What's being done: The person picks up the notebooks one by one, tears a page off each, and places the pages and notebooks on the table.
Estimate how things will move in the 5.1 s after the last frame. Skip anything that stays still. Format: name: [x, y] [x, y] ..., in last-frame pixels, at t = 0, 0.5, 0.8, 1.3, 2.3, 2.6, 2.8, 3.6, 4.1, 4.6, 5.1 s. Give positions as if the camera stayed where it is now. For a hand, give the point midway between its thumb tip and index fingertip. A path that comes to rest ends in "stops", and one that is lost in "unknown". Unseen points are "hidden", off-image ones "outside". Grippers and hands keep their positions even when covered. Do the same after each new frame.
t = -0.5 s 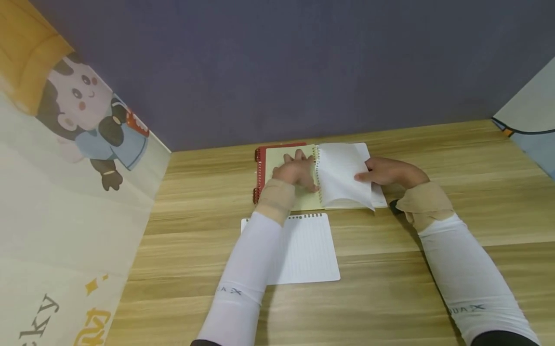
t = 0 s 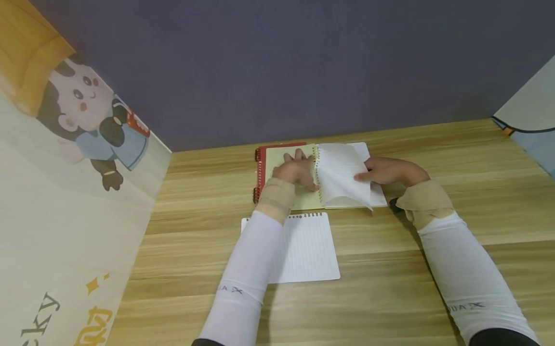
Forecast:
white lined notebook page: [343, 176] [345, 177] [347, 181] [353, 173] [353, 179] [355, 179] [358, 174] [370, 156] [344, 200] [365, 242] [367, 244]
right hand: [364, 181] [370, 182] [363, 187] [362, 178] [366, 186] [369, 186] [371, 184] [384, 158] [367, 207] [369, 265] [362, 239]

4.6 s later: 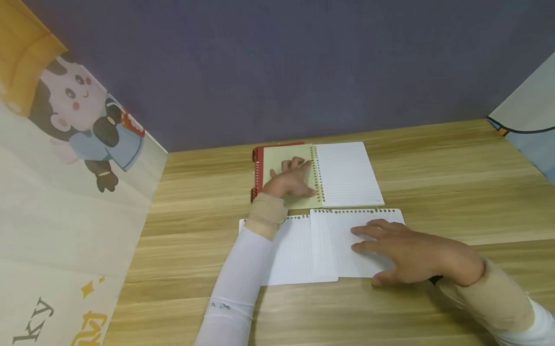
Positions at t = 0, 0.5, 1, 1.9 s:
right hand: [366, 266] [359, 241] [350, 186] [349, 180]

